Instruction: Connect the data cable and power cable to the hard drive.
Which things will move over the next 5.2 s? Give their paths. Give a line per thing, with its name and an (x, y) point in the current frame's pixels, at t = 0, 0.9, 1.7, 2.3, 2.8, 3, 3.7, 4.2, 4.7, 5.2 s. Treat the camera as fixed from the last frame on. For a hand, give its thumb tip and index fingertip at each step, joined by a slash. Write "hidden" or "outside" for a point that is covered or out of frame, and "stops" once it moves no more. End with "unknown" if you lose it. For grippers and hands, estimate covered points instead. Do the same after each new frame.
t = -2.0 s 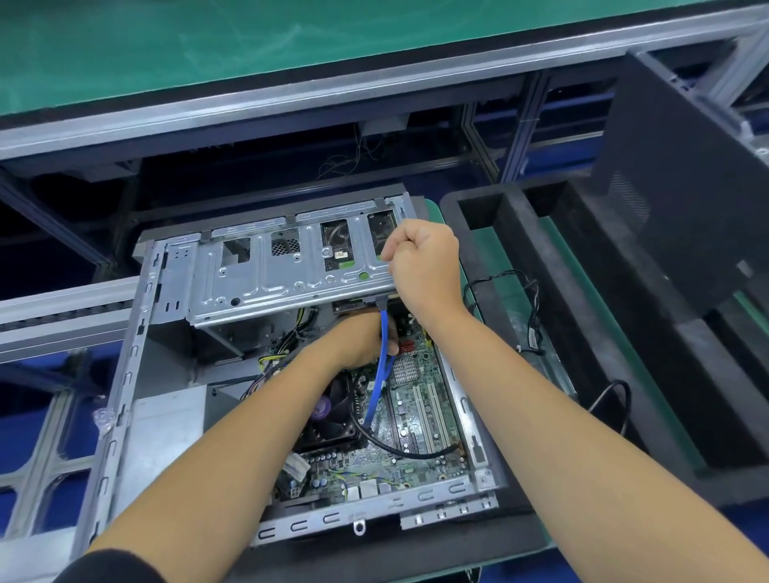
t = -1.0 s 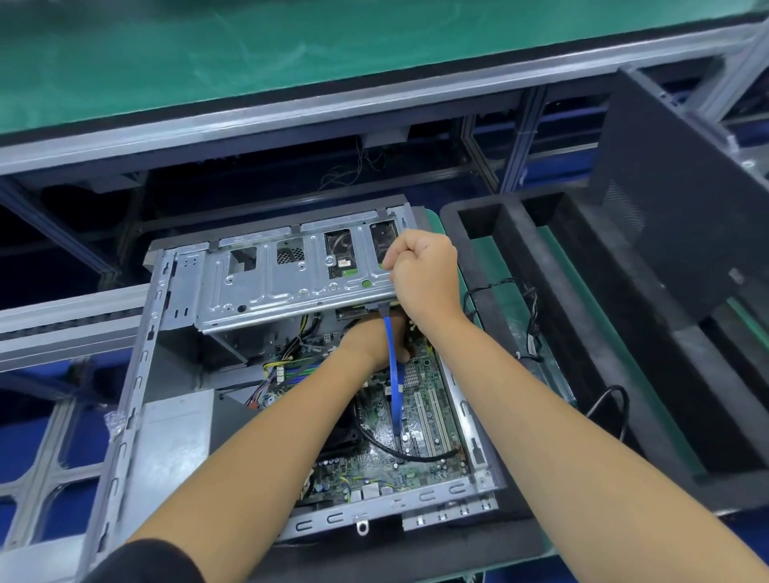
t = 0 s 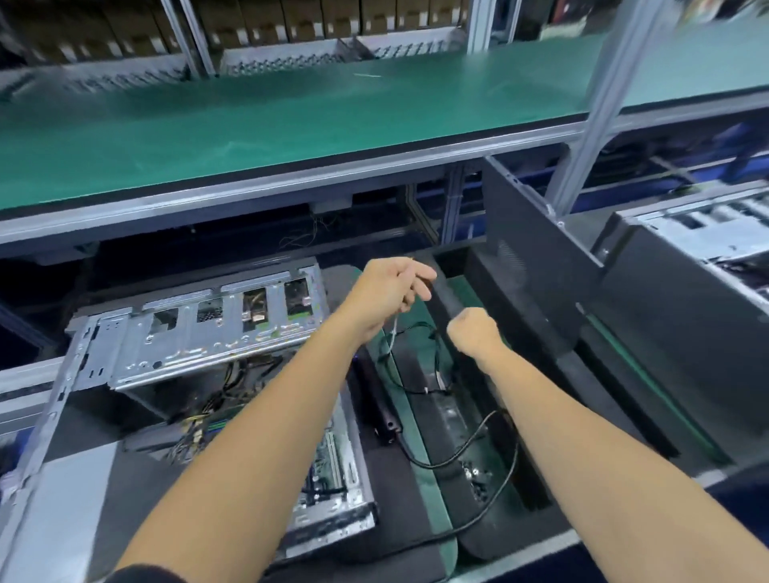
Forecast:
black SATA power cable: (433, 349) (386, 205) (175, 310) (235, 337) (256, 339) (262, 319) (225, 327) (210, 276) (340, 244) (361, 242)
white zip tie: (393, 333) hidden hidden hidden hidden hidden hidden (122, 244) (211, 241) (227, 302)
left hand: (404, 268)/(431, 277) (322, 193)/(302, 224) (143, 393)/(115, 388) (250, 302)/(240, 342) (273, 308)/(284, 340) (274, 330)/(260, 347) (217, 372)/(200, 355) (187, 254)/(190, 278) (214, 190)/(252, 214) (264, 392)/(268, 368)
right hand: (457, 326)/(454, 333) (382, 195)/(367, 213) (263, 264)/(260, 266) (267, 294)/(260, 294) (268, 309)/(258, 300) (297, 274)/(280, 282) (328, 207)/(316, 208) (248, 274)/(238, 296) (225, 331)/(261, 345) (249, 290)/(293, 295)

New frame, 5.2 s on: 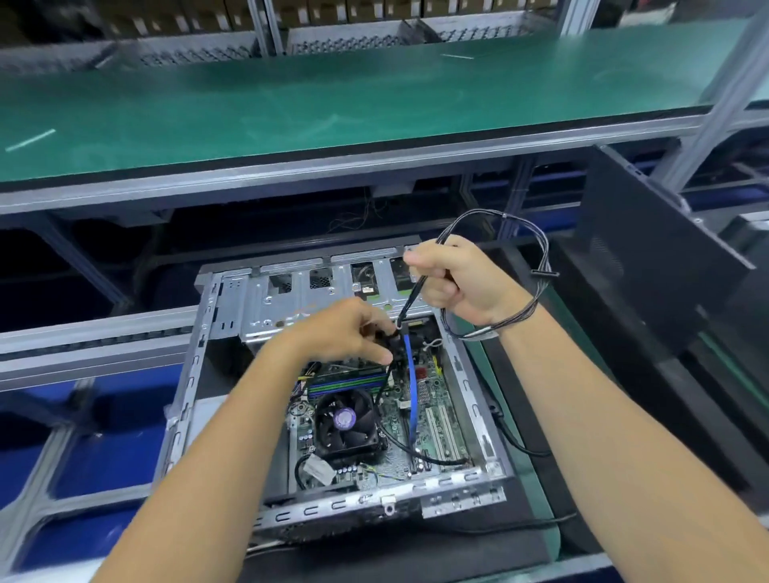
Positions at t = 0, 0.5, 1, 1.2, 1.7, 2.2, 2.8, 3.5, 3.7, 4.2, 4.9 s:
black SATA power cable: (519, 220) (479, 258) (485, 259) (481, 261) (563, 199) (521, 248) (512, 458) (512, 428) (508, 425) (499, 423) (481, 421)
white zip tie: (377, 268) (371, 316) (367, 355) (356, 342) (364, 364) (375, 271) (390, 294) (406, 321) (413, 335) (428, 371) (408, 316)
left hand: (393, 359)/(395, 337) (361, 329)/(370, 326) (377, 381)/(364, 368) (367, 354)/(364, 356) (404, 274)/(413, 318) (393, 266)/(396, 281) (416, 326)/(425, 332) (421, 326)/(432, 319) (406, 329)/(435, 327) (424, 380)/(426, 376) (420, 322)/(427, 321)
right hand: (404, 258)/(446, 267) (385, 336)/(428, 326) (394, 335)/(432, 327) (389, 339)/(425, 338) (447, 229)/(481, 249) (426, 343)/(418, 321) (434, 283)/(431, 287) (428, 288)/(425, 287) (425, 286)/(422, 284) (423, 285)/(415, 285) (418, 291)/(412, 293)

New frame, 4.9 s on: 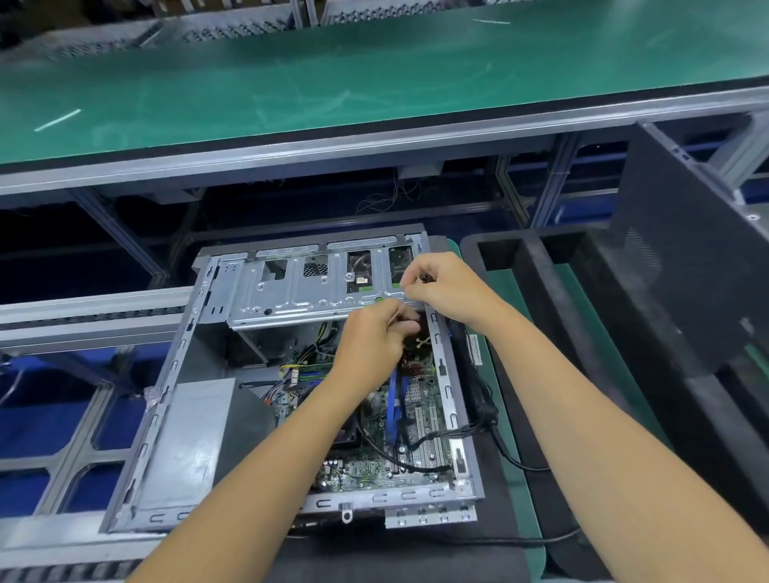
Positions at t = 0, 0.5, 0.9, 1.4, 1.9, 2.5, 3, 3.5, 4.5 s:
black SATA power cable: (463, 432) (475, 477) (472, 479) (474, 479) (460, 466) (461, 435) (458, 428) stops
white zip tie: (395, 313) (397, 317) (398, 320) (409, 343) (415, 363) (407, 360) (413, 365) (409, 358) hidden
left hand: (408, 320)/(415, 320) (405, 304)/(405, 306) (396, 324)/(397, 325) (396, 338)/(396, 338) (389, 340)/(401, 326) (411, 325)/(400, 320) (395, 331)/(407, 320) (407, 322)/(398, 321) (378, 347)/(394, 329)
right hand: (409, 286)/(401, 288) (405, 321)/(408, 326) (411, 347)/(407, 336) (420, 336)/(419, 326) (452, 282)/(448, 281) (438, 279)/(431, 276) (427, 272)/(420, 270) stops

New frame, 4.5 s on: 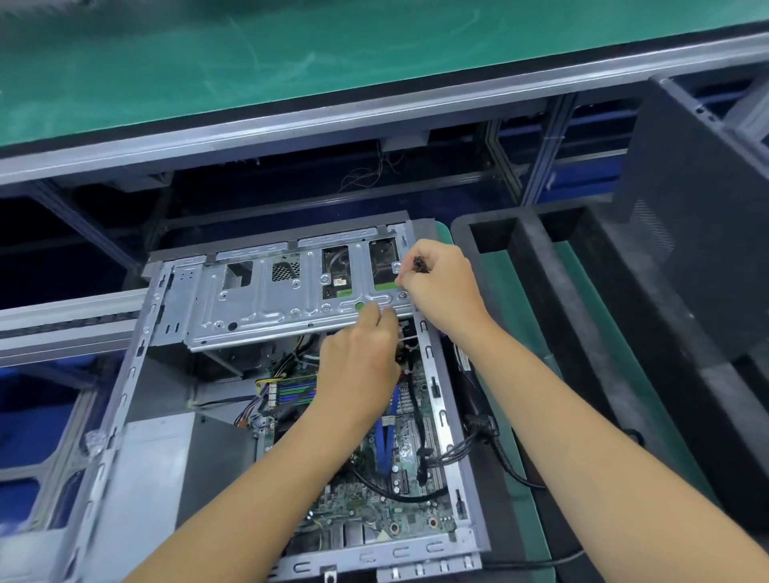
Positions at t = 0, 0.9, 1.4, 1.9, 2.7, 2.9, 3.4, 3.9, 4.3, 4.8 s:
black SATA power cable: (457, 453) (457, 448) (454, 503) (428, 520) (446, 513) (445, 513) (402, 525) (398, 480) (421, 484) (433, 465)
white zip tie: hidden (380, 333) (312, 295) (291, 300) (258, 309) (249, 311) (225, 317) (267, 331) (297, 341) hidden
left hand: (362, 363)/(379, 342) (393, 334)/(390, 306) (341, 286)/(347, 286) (335, 284)/(347, 293) (329, 288)/(334, 322) (308, 292)/(311, 324) (288, 315)/(289, 297) (283, 333)/(284, 315) (349, 382)/(339, 353) (354, 337)/(347, 306)
right hand: (411, 272)/(401, 276) (409, 286)/(393, 286) (373, 290)/(366, 303) (349, 291)/(327, 289) (371, 319)/(363, 320) (362, 315)/(350, 311) (301, 313)/(293, 301) (328, 320)/(315, 319) (354, 315)/(359, 321) (390, 332)/(386, 335)

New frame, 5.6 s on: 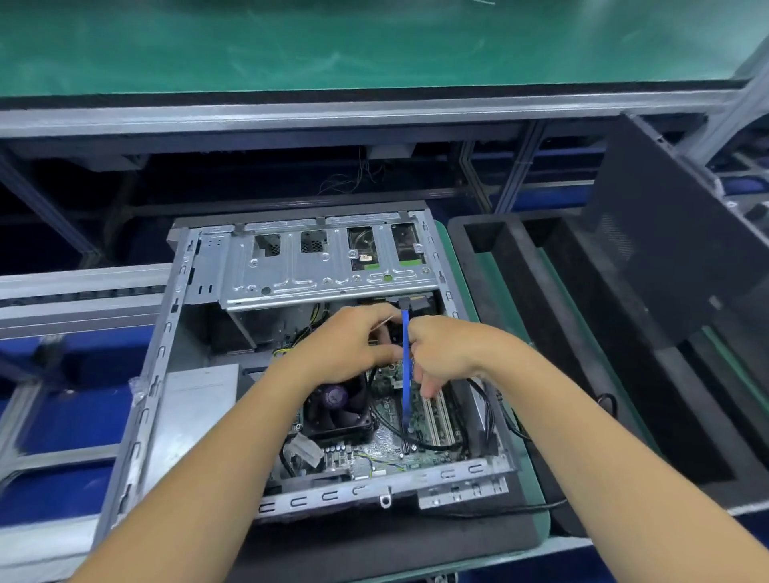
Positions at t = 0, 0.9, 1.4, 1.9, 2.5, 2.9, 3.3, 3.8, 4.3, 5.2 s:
black SATA power cable: (483, 403) (456, 426) (457, 424) (458, 418) (452, 428) (452, 428) (453, 427) (454, 428) (445, 422) (449, 423)
left hand: (405, 351)/(411, 330) (393, 323)/(380, 332) (386, 340)/(386, 342) (403, 328)/(390, 341) (389, 333)/(383, 337) (391, 333)/(389, 335) (391, 332)/(393, 334) (388, 329)/(385, 336) (319, 317)/(313, 322) (324, 330)/(330, 319)
right hand: (418, 352)/(414, 364) (443, 250)/(431, 251) (444, 250)/(431, 253) stops

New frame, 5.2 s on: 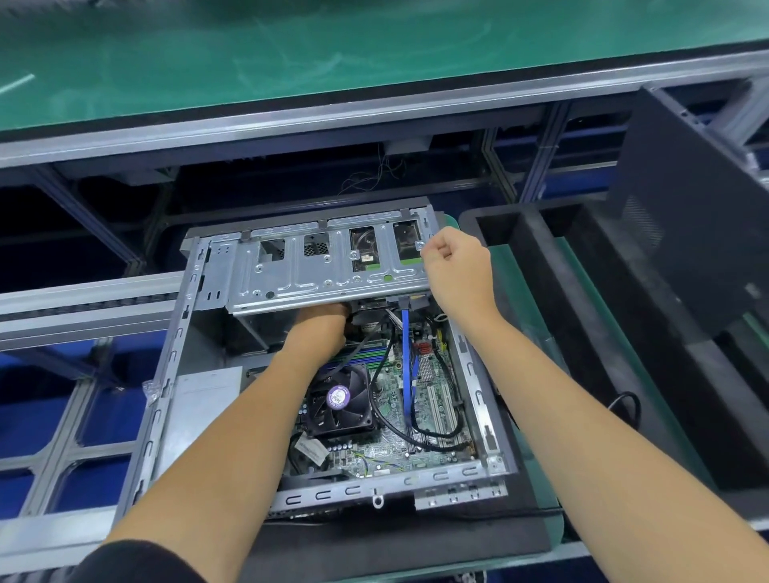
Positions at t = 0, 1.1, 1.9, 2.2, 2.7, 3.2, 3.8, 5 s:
left hand: (331, 330)/(338, 320) (334, 332)/(337, 325) (333, 328)/(330, 324) (332, 328)/(331, 324) (332, 327)/(335, 327) (332, 331)/(335, 327) (336, 310)/(328, 311) (331, 320)/(326, 325)

